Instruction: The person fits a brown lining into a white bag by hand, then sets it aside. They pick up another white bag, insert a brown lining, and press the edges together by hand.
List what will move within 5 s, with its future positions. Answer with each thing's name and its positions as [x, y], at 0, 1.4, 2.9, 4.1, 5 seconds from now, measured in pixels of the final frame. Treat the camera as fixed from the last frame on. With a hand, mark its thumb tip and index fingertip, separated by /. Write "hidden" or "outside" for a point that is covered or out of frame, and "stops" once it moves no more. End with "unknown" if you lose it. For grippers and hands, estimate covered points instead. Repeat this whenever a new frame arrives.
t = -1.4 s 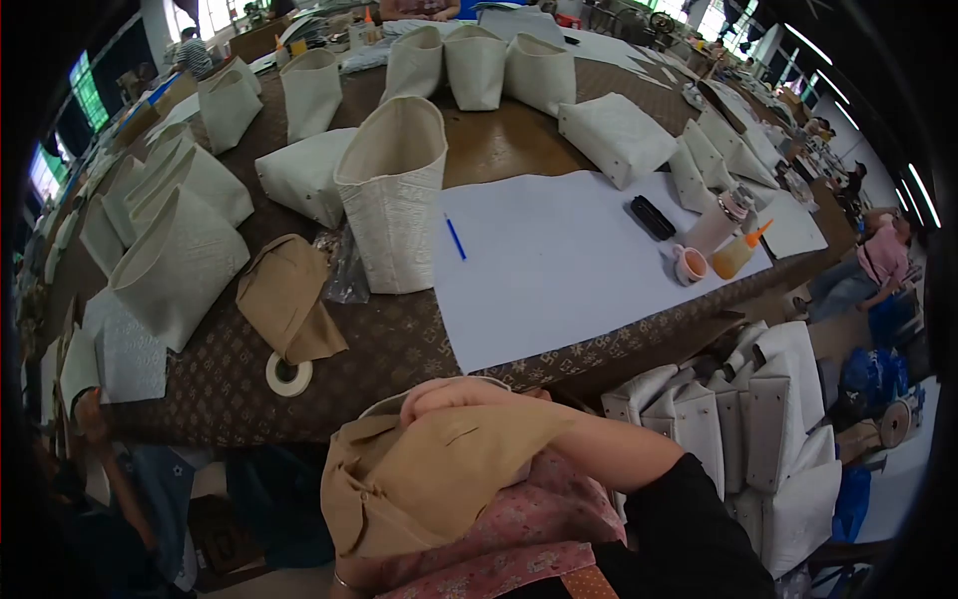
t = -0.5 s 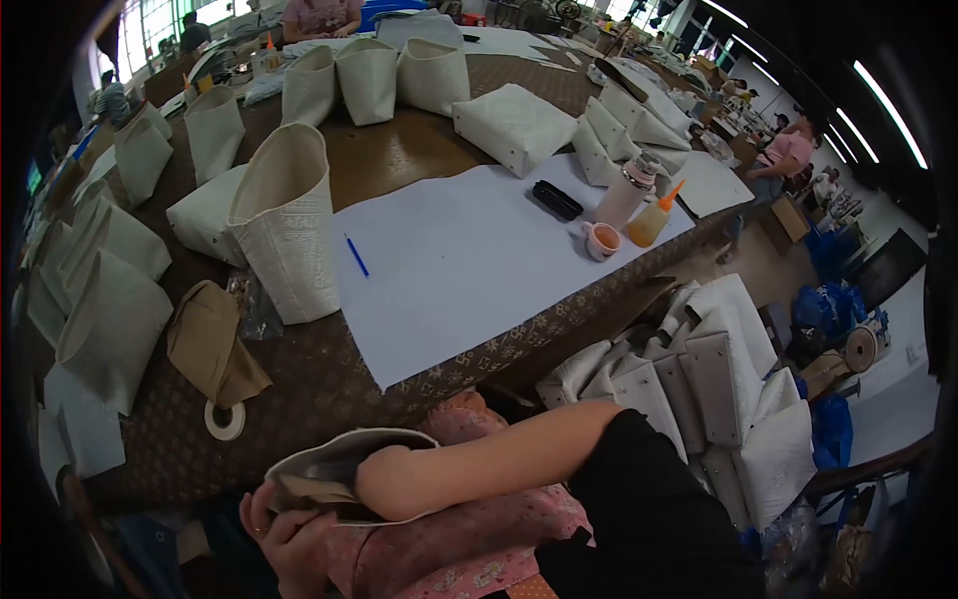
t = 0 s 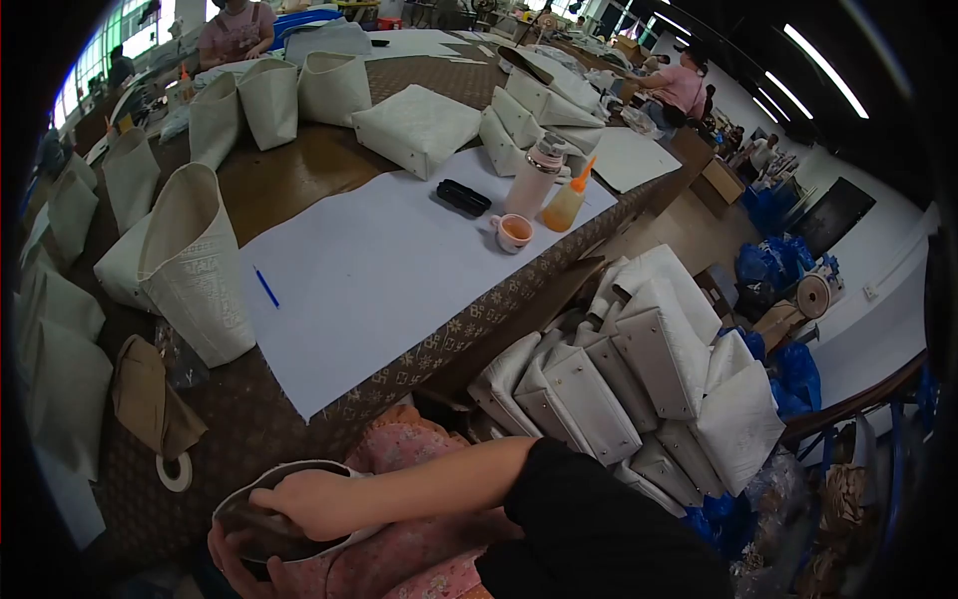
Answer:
white embossed bag: [292, 517] [295, 514] [302, 515] [306, 522] [311, 522]
brown fabric lining: [266, 527] [286, 542] [287, 540] [279, 530] [284, 525]
left hand: [316, 517]/[311, 518] [295, 516]/[290, 515] [240, 537]/[238, 551] [233, 532]/[226, 532] [233, 514]/[228, 505]
right hand: [287, 522]/[266, 508] [282, 542]/[270, 533] [244, 521]/[235, 518] [250, 510]/[237, 493] [247, 499]/[243, 487]

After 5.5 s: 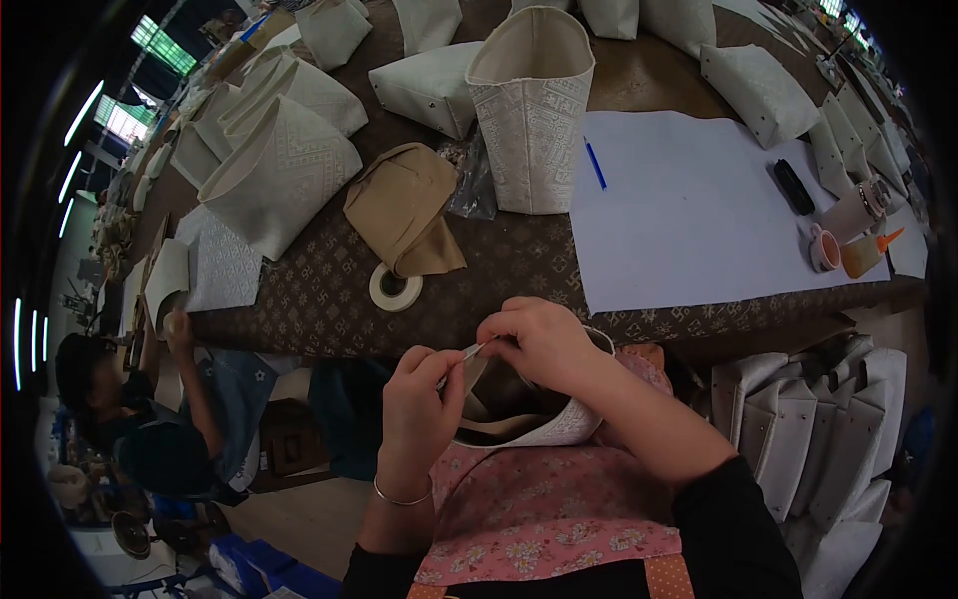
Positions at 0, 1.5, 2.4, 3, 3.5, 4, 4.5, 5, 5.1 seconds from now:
white embossed bag: [539, 416] [510, 421] [391, 390] [475, 440] [525, 390] [529, 395] [534, 396] stops
brown fabric lining: [509, 401] [490, 430] [407, 472] [466, 451] [491, 386] [495, 384] [512, 386] stops
left hand: [458, 367]/[461, 359] [474, 462]/[459, 442] [270, 425]/[284, 397] [368, 450]/[367, 397] [497, 481]/[499, 462] [504, 454]/[494, 436] [498, 424]/[483, 423] [488, 419]/[487, 402] [486, 421]/[489, 399]
right hand: [488, 351]/[487, 340] [451, 409]/[438, 401] [436, 407]/[436, 405] [547, 484]/[524, 472] [505, 380]/[496, 358] [526, 387]/[504, 355] [517, 411]/[495, 385] [509, 376]/[491, 362] [508, 376]/[496, 366]

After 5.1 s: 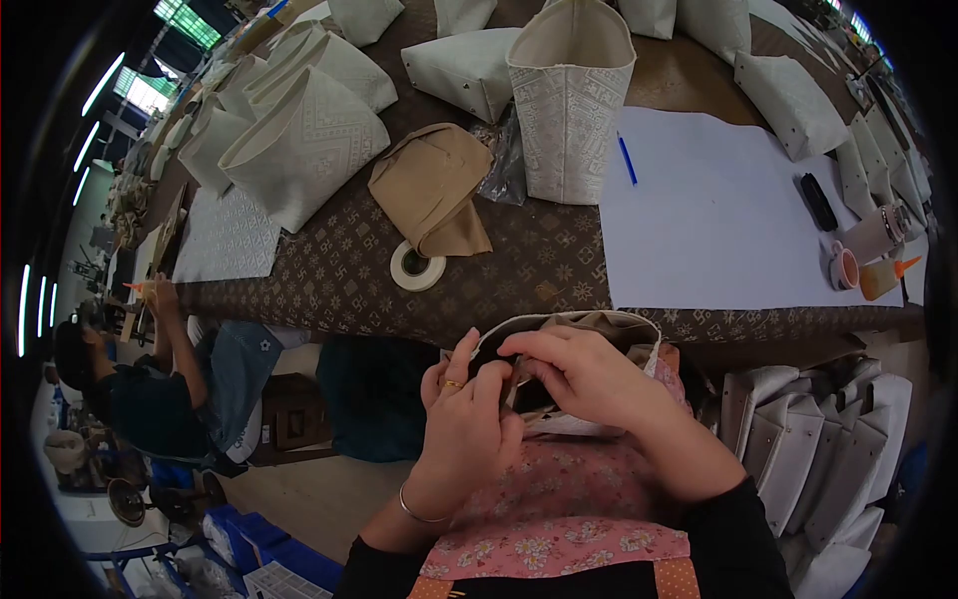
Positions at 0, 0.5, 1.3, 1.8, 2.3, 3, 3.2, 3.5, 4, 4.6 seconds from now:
white embossed bag: [560, 392] [567, 382] [574, 382] [575, 386] [569, 389] [560, 385] [560, 390] [570, 400] [555, 400] [531, 382]
brown fabric lining: [539, 377] [533, 401] [516, 404] [515, 400] [517, 387] [513, 395] [537, 391] [544, 400] [557, 382] [553, 357]
left hand: [504, 409]/[509, 386] [502, 404]/[487, 402] [467, 379]/[459, 385] [466, 373]/[456, 380] [475, 358]/[465, 356] [473, 370]/[474, 357] [479, 381]/[480, 360] [488, 390]/[493, 376] [493, 382]/[498, 368] [467, 328]/[474, 313]
right hand: [530, 365]/[519, 354] [514, 386]/[503, 380] [492, 367]/[485, 358] [494, 360]/[505, 354] [503, 349]/[497, 329] [514, 361]/[513, 348] [545, 403]/[551, 395] [548, 394]/[555, 384] [468, 402]/[475, 381] [640, 359]/[640, 307]

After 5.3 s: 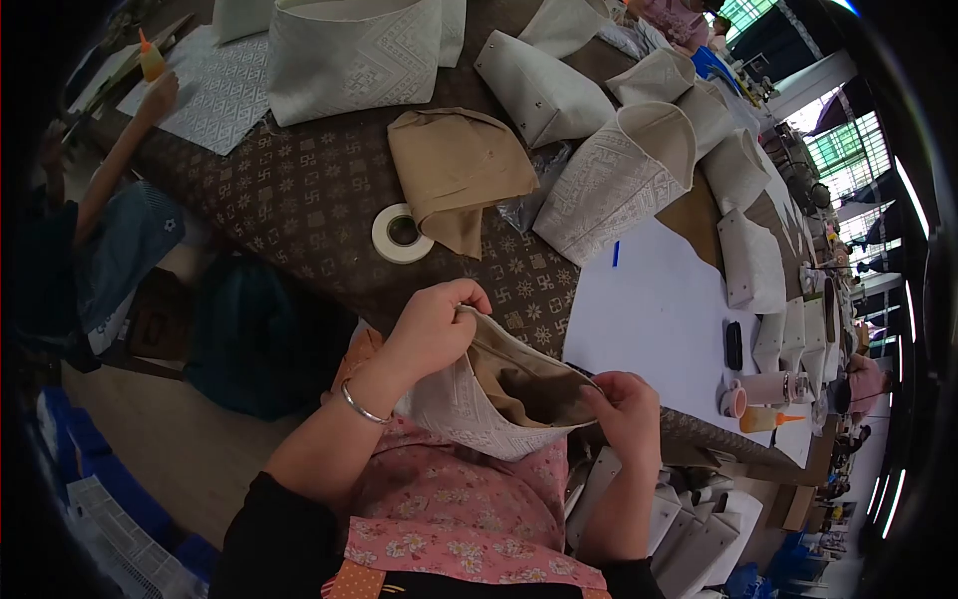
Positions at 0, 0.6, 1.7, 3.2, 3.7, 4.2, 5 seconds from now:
brown fabric lining: [524, 382] [518, 378] [503, 384] [506, 365] [513, 365] [520, 362] [525, 375]
left hand: [458, 322]/[480, 316] [456, 328]/[482, 322] [479, 317]/[489, 308] [466, 318]/[469, 303] [469, 305]/[484, 296] [444, 286]/[471, 285] [456, 305]/[476, 312]
right hand: [587, 392]/[594, 386] [580, 369]/[580, 364] [489, 338]/[495, 327] [578, 364]/[571, 365] [578, 363]/[582, 368] [589, 360]/[588, 365] [598, 340]/[601, 351]

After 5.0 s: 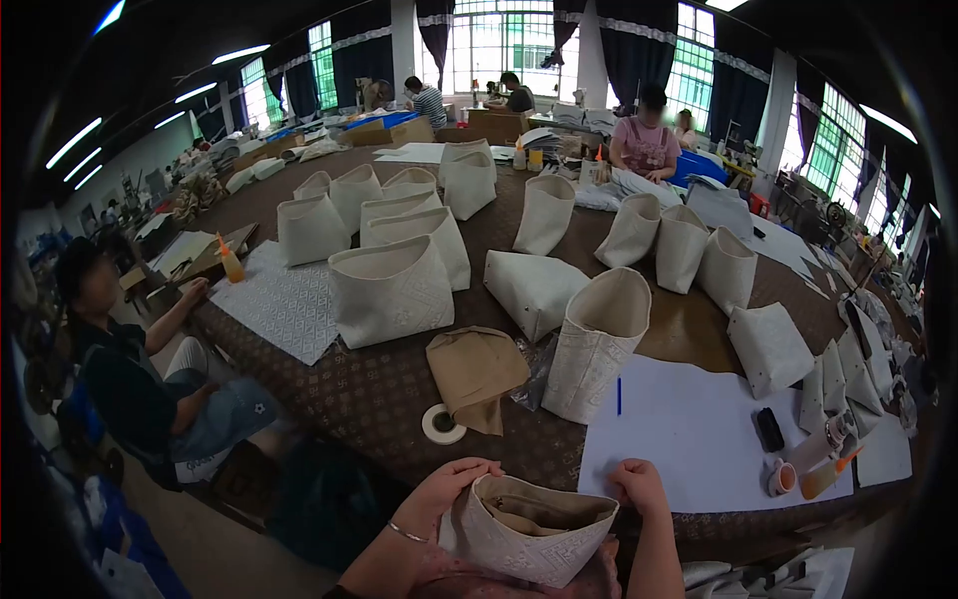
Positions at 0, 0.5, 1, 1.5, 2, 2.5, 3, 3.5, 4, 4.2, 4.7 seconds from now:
white embossed bag: [528, 532] [524, 531] [524, 528] [528, 529] [513, 541] [358, 492] [533, 483] [546, 461] [504, 528] [505, 527] [524, 535]
brown fabric lining: [542, 509] [540, 510] [537, 507] [532, 515] [515, 535] [306, 457] [587, 450] [540, 483] [503, 506] [506, 512] [530, 523]
left hand: [482, 466]/[498, 469] [487, 462]/[498, 472] [481, 461]/[497, 464] [484, 475]/[489, 484] [448, 487]/[448, 511] [218, 453]/[236, 499] [500, 534]/[502, 548] [460, 453]/[464, 438] [429, 492]/[462, 492] [430, 492]/[468, 491] [456, 514]/[447, 498]
right hand: [610, 474]/[614, 482] [617, 466]/[622, 472] [615, 466]/[621, 473] [611, 468]/[617, 475] [610, 472]/[615, 477] [593, 486]/[597, 494] [541, 533]/[529, 500] [621, 520]/[572, 516] [557, 575]/[555, 530] [561, 574]/[559, 530] [584, 531]/[563, 518]

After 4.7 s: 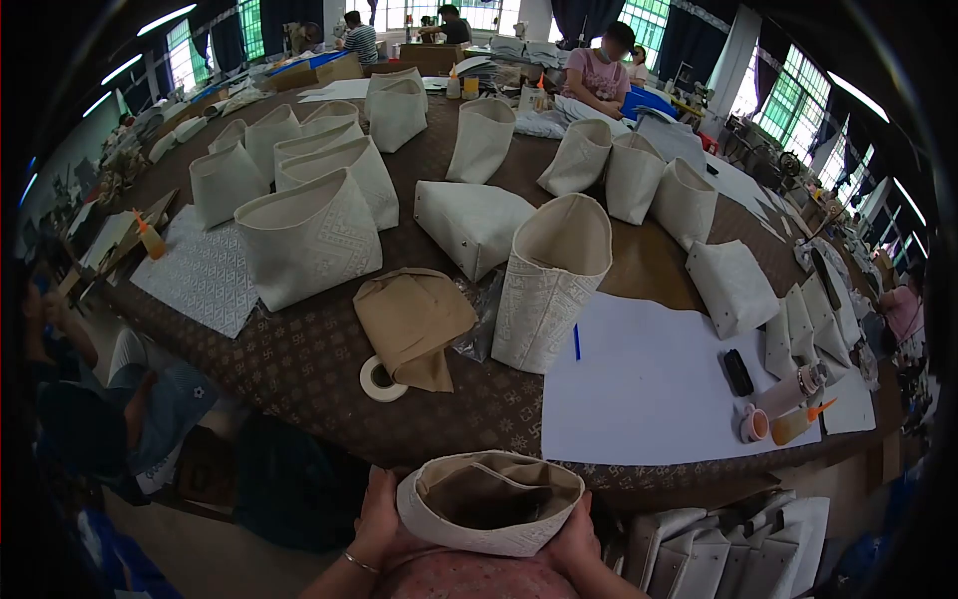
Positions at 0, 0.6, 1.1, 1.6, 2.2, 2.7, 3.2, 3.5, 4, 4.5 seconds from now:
white embossed bag: [489, 505] [492, 501] [473, 497] [471, 495] [467, 490] [480, 496] [489, 498] stops
brown fabric lining: [494, 491] [496, 494] [470, 488] [464, 486] [453, 475] [475, 491] [489, 491] [493, 491] [537, 492] [520, 498]
left hand: [412, 488]/[401, 469] [408, 473]/[402, 458] [353, 457]/[367, 449] [374, 449]/[388, 440] [440, 465]/[456, 453] [424, 508]/[414, 470] [408, 499]/[402, 463] [404, 473]/[399, 433] [530, 491]/[538, 466] [529, 488]/[525, 482]
right hand: [555, 496]/[529, 481] [543, 498]/[545, 486] [607, 490]/[590, 493] [584, 498]/[569, 494] [567, 494]/[536, 487] [540, 512]/[545, 493] [552, 514]/[551, 492] [589, 485]/[585, 465] [596, 484]/[608, 456] [853, 461]/[866, 453]

